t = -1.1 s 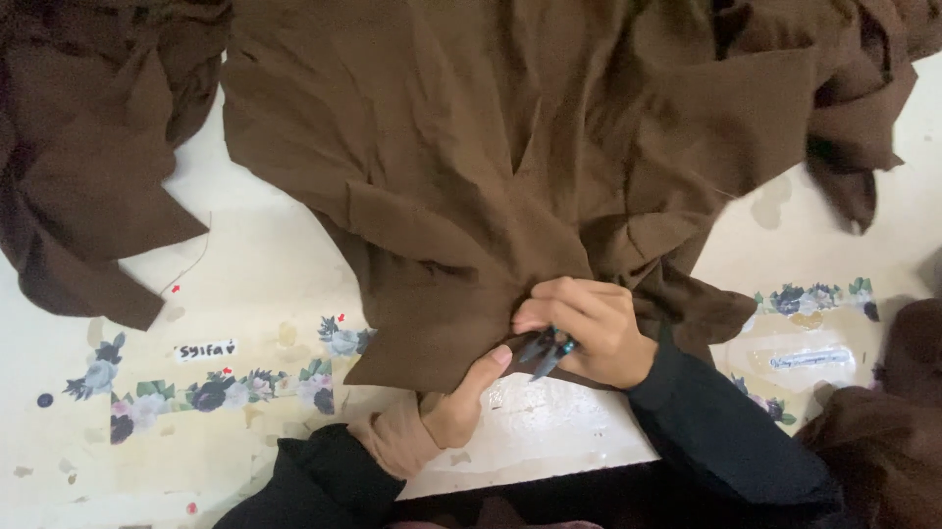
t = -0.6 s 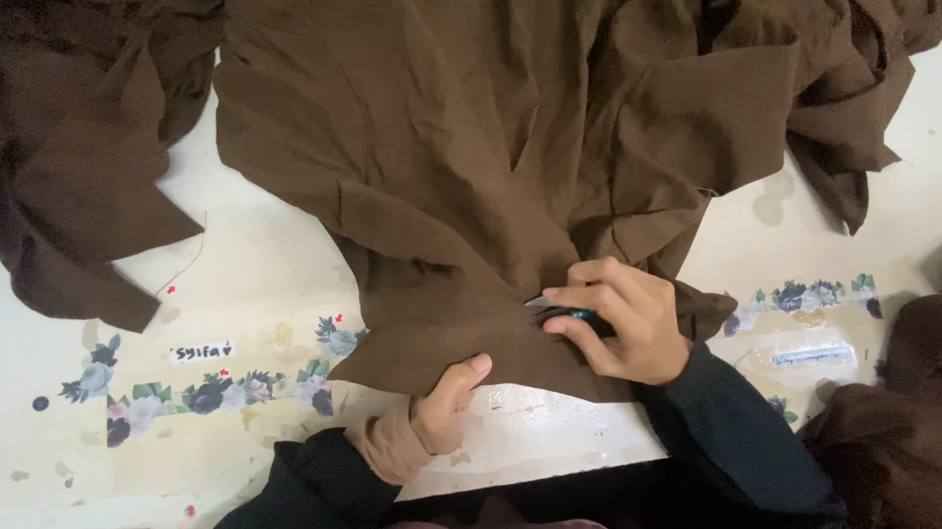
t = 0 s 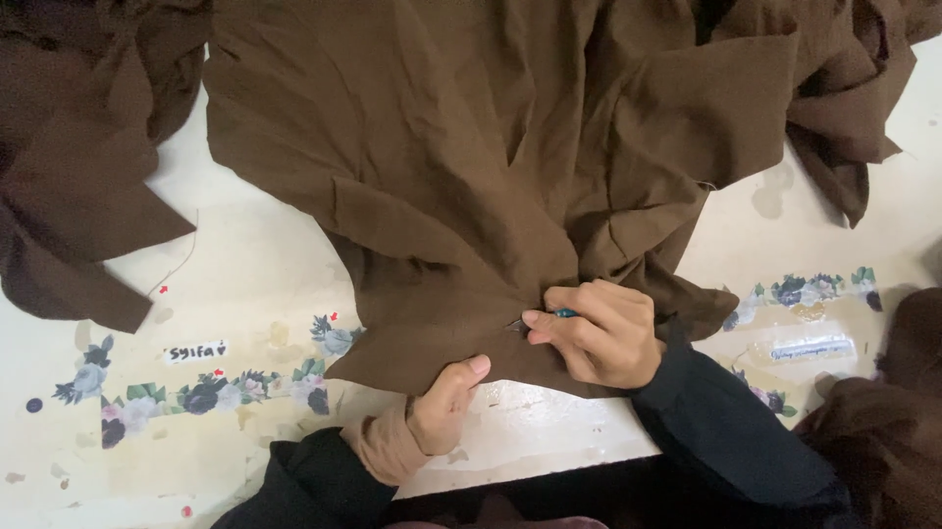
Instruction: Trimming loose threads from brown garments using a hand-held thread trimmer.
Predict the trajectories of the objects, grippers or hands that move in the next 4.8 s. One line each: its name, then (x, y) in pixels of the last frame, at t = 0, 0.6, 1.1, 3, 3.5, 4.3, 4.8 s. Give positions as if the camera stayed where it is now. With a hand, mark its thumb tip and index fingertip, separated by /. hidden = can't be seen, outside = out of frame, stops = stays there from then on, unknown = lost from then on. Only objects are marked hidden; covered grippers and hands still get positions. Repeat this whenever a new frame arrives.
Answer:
brown collared garment: (500, 169) (490, 175) (494, 170) (501, 145) (544, 130) (522, 158) (534, 158)
black thread snips: (542, 320) (566, 448) (563, 433) (618, 320) (660, 284) (539, 372) (608, 367)
left hand: (483, 362)/(495, 333) (394, 318)/(394, 295) (496, 284)/(469, 280) (297, 246)/(371, 211) (505, 349)/(512, 322) (504, 345)/(519, 322) (477, 357)/(507, 308)
right hand: (533, 326)/(532, 315) (547, 432)/(528, 408) (556, 403)/(532, 396) (605, 304)/(588, 293) (645, 285)/(618, 233) (490, 349)/(486, 326) (575, 368)/(541, 314)

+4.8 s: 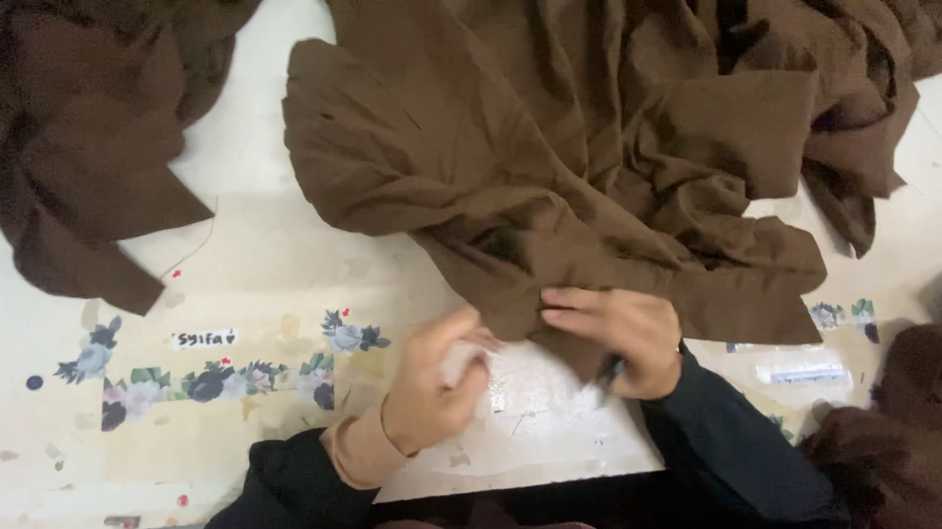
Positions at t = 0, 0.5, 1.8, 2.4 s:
brown collared garment: (552, 169) (555, 186) (552, 190) (563, 186)
black thread snips: (609, 375) (631, 314) (597, 333) (582, 317)
left hand: (483, 357)/(516, 311) (481, 329)/(480, 365) (530, 347)/(536, 345) (499, 328)/(509, 330)
right hand: (578, 373)/(547, 319) (583, 299)/(571, 339) (549, 313)/(548, 333) (561, 328)/(574, 298)

